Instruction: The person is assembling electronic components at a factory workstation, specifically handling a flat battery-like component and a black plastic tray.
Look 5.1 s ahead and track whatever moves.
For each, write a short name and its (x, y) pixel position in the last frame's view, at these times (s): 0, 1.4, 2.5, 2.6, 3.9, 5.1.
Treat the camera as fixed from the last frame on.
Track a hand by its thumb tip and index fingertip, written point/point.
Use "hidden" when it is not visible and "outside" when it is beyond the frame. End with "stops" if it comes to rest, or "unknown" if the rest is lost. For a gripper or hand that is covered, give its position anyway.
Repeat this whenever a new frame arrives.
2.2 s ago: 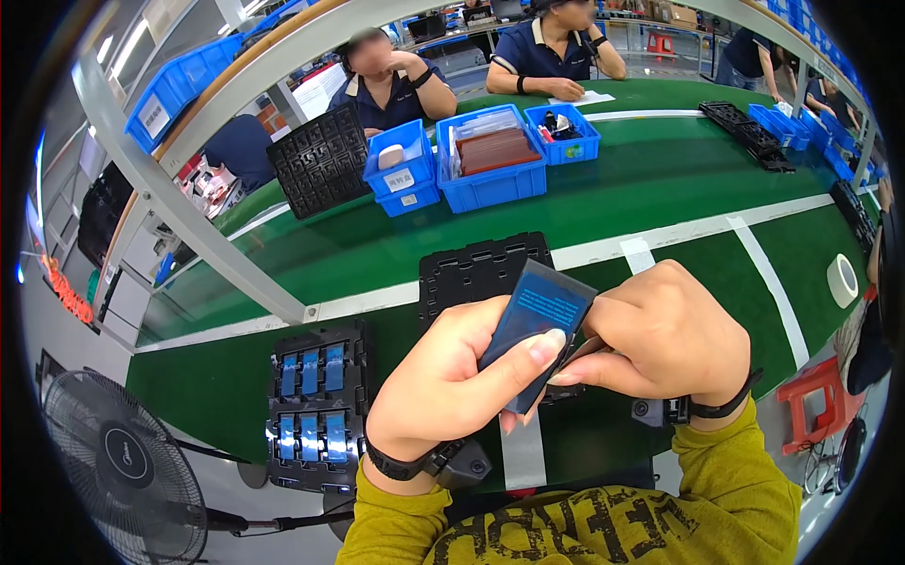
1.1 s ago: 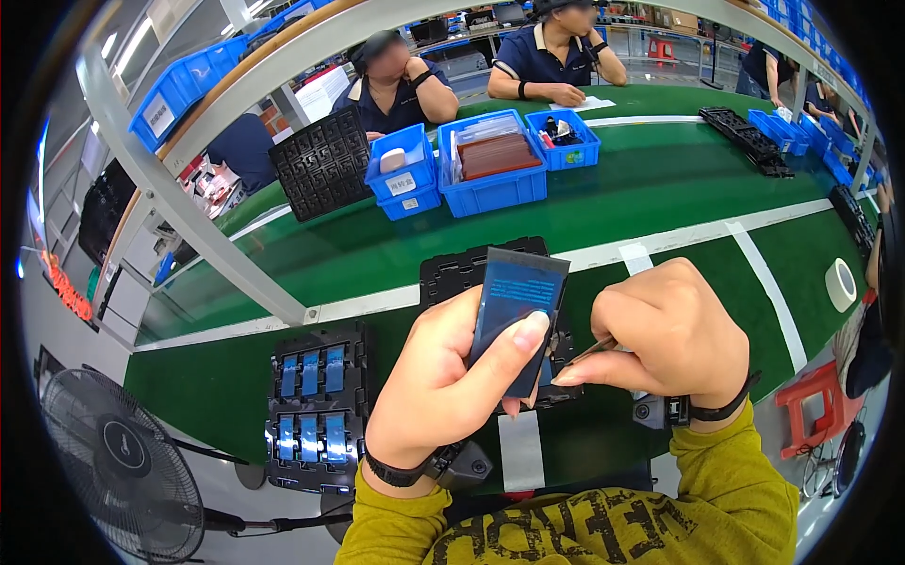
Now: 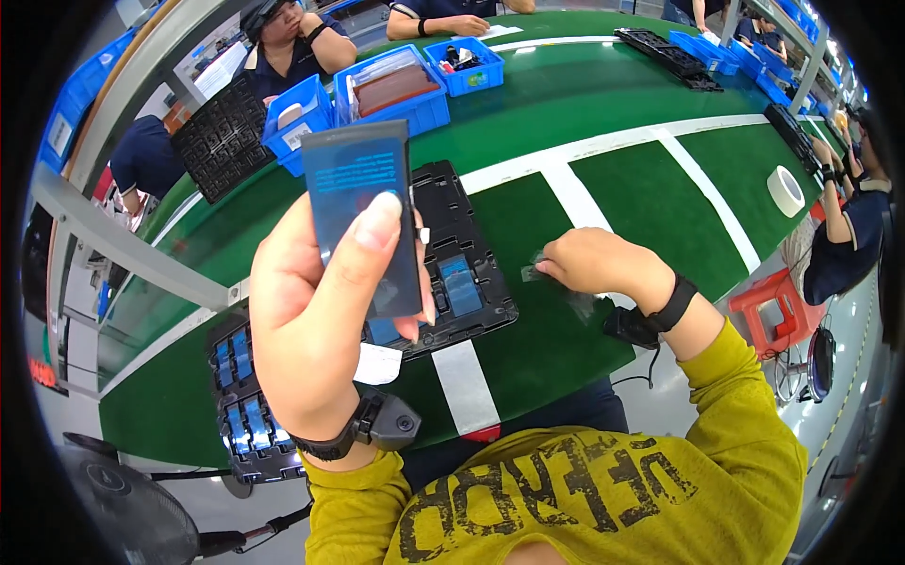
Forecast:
flat blue-black battery: (363, 220) (370, 220) (420, 245) (419, 245) (436, 247) (443, 246)
yellow and black utility knife: hidden (577, 241) (534, 263) (533, 264) (551, 247) (549, 246)
left hand: (368, 198)/(399, 216) (387, 201)/(414, 221) (447, 245)/(456, 226) (449, 248)/(458, 229) (469, 250)/(473, 227) (473, 254)/(480, 233)
right hand: (544, 266)/(565, 269) (577, 252)/(583, 244) (492, 289)/(524, 268) (491, 290)/(526, 269) (505, 279)/(507, 285) (512, 282)/(511, 287)

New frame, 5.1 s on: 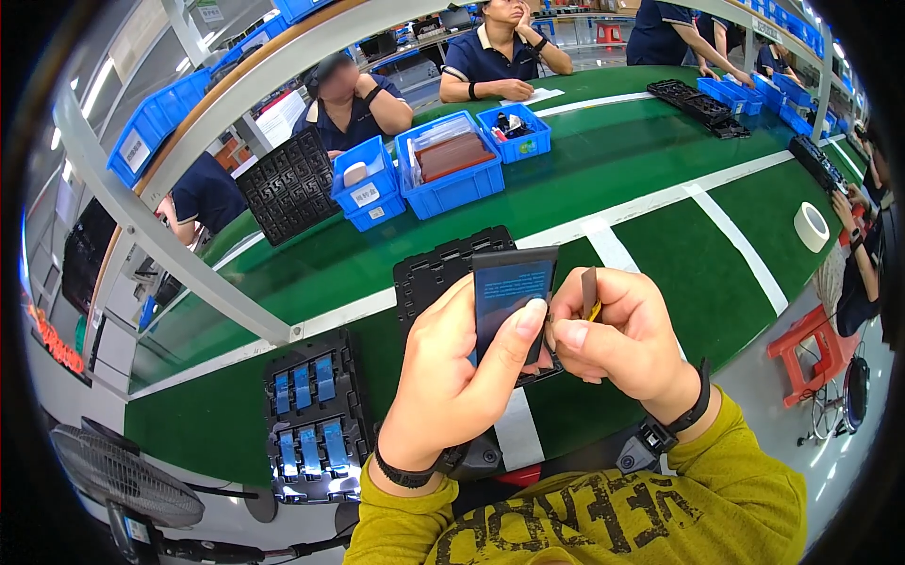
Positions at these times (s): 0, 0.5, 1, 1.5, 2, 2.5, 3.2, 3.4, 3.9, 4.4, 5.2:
flat blue-black battery: (512, 305) (513, 305) (492, 294) (519, 286) (537, 307) (541, 314) (545, 310) (523, 315) (517, 280) (483, 264) (486, 271)
yellow and black utility knife: (591, 305) (592, 305) (626, 309) (618, 306) (611, 302) (615, 306) (632, 323) (594, 335) (566, 276) (516, 253) (595, 336)
left hand: (535, 311)/(540, 296) (537, 313)/(541, 298) (503, 287)/(523, 290) (534, 286)/(540, 279) (550, 303)/(563, 299) (553, 300)/(567, 301) (537, 286)/(554, 295) (521, 286)/(541, 295) (418, 307)/(411, 307) (434, 328)/(414, 312) (468, 383)/(413, 328)
right hand: (563, 333)/(563, 337) (564, 331)/(562, 334) (574, 319)/(603, 334) (569, 312)/(571, 307) (566, 333)/(585, 336) (573, 343)/(586, 338) (582, 335)/(576, 328) (550, 351)/(557, 350) (541, 287)/(550, 296) (504, 270)/(518, 269) (579, 346)/(589, 331)

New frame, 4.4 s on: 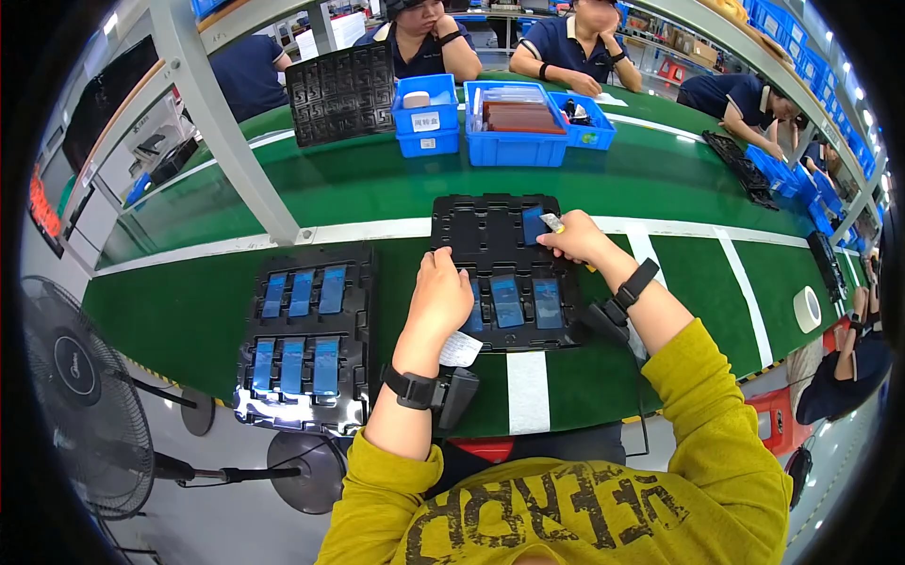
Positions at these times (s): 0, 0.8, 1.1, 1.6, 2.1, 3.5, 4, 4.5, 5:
flat blue-black battery: (533, 225) (537, 231) (537, 231) (537, 231) (489, 198) (484, 181) stops
yellow and black utility knife: (557, 227) (618, 325) (622, 346) (621, 367) (609, 267) (649, 314) (646, 314) (613, 332) (595, 336)
black plastic tray with white label: (503, 268) (503, 268) (503, 268) (504, 270) (492, 237) (512, 209) stops
black plastic tray of batteries: (305, 332) (305, 332) (305, 332) (305, 332) (305, 332) (305, 332) (305, 332) (310, 330) (339, 327)
flat blue-black battery: (263, 364) (263, 364) (263, 364) (263, 364) (263, 364) (263, 364) (263, 364) (266, 358) (302, 369)
left hand: (462, 271)/(445, 249) (485, 336)/(442, 264) (462, 310)/(421, 266) (435, 291)/(417, 280) (469, 290)/(432, 268) (548, 278)/(522, 238) (269, 380)/(246, 367) (249, 369)/(236, 368) (294, 390)/(271, 392)
right hand: (541, 239)/(554, 243) (602, 330)/(612, 319) (601, 351)/(593, 330) (611, 329)/(594, 313) (594, 233)/(584, 227) (638, 323)/(635, 324) (620, 317)/(625, 325) (589, 335)/(597, 340) (574, 343)/(579, 345)

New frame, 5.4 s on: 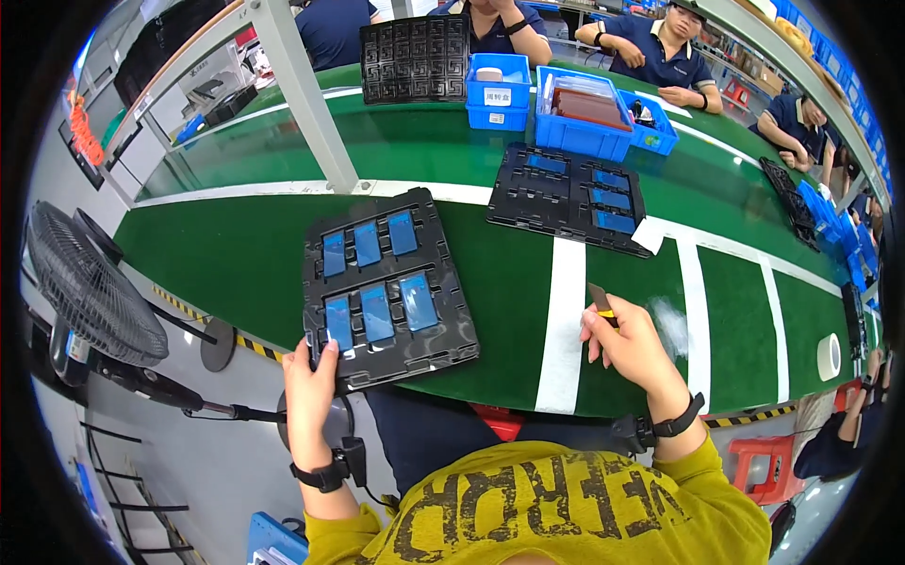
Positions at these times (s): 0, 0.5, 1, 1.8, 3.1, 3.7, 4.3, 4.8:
yellow and black utility knife: (607, 312) (575, 366) (634, 417) (679, 394) (637, 353) (622, 338) (689, 306) (727, 249)
black plastic tray of batteries: (385, 284) (449, 333) (534, 353) (594, 317) (615, 304) stops
flat blue-black battery: (339, 323) (395, 379) (474, 390) (544, 356) (552, 338) (550, 340) (624, 285) (630, 188)
left hand: (332, 345)/(317, 337) (385, 408)/(373, 396) (458, 419)/(437, 381) (506, 381)/(488, 349) (543, 382)/(540, 379) (540, 366)/(542, 355) (612, 295)/(605, 248) (643, 174)/(652, 174)
right hand: (587, 315)/(587, 325) (551, 372)/(567, 394) (606, 436)/(631, 434) (659, 403)/(681, 407) (608, 364)/(627, 371) (592, 349)/(604, 361) (637, 316)/(675, 315) (719, 223)/(715, 234)

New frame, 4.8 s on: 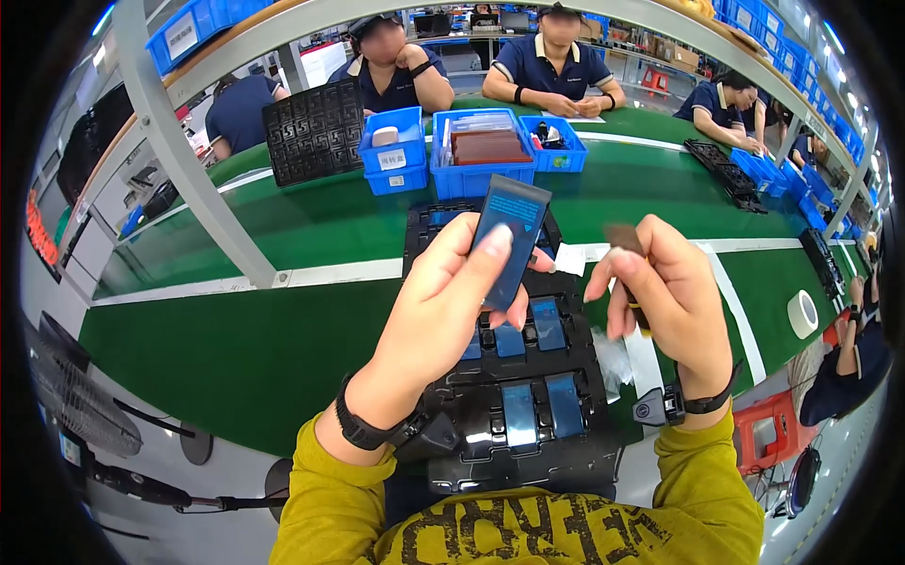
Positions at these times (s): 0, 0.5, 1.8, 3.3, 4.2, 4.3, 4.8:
yellow and black utility knife: (631, 282) (581, 277) (574, 307) (572, 291) (615, 244) (616, 244) (607, 243)
flat blue-black battery: (506, 243) (516, 269) (529, 293) (520, 250) (538, 261) (540, 260) (535, 279)
left hand: (502, 235)/(522, 226) (524, 301)/(520, 250) (520, 331)/(525, 266) (525, 294)/(520, 280) (420, 219)/(423, 213) (409, 216)/(411, 196) (528, 323)/(538, 292)
right hand: (613, 258)/(614, 268) (562, 291)/(594, 289) (552, 340)/(591, 306) (551, 312)/(563, 296) (562, 254)/(570, 253) (564, 254)/(573, 252) (560, 262)/(560, 259)

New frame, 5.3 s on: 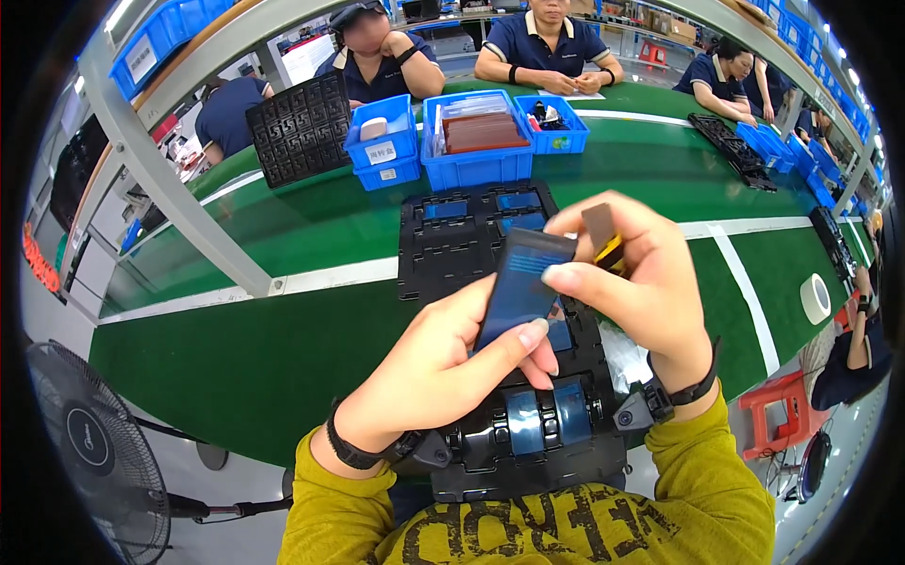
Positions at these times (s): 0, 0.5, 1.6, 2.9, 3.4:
yellow and black utility knife: (608, 249) (567, 313) (571, 337) (572, 342) hidden
flat blue-black battery: (522, 294) (506, 305) (515, 320) (516, 332) (518, 336)
left hand: (540, 333)/(551, 315) (526, 347)/(528, 308) (523, 371)/(523, 344) (518, 383)/(522, 339) (521, 383)/(523, 341)
right hand: (559, 272)/(565, 242) (566, 328)/(586, 317) (557, 359)/(601, 338) (553, 363)/(602, 339) unknown

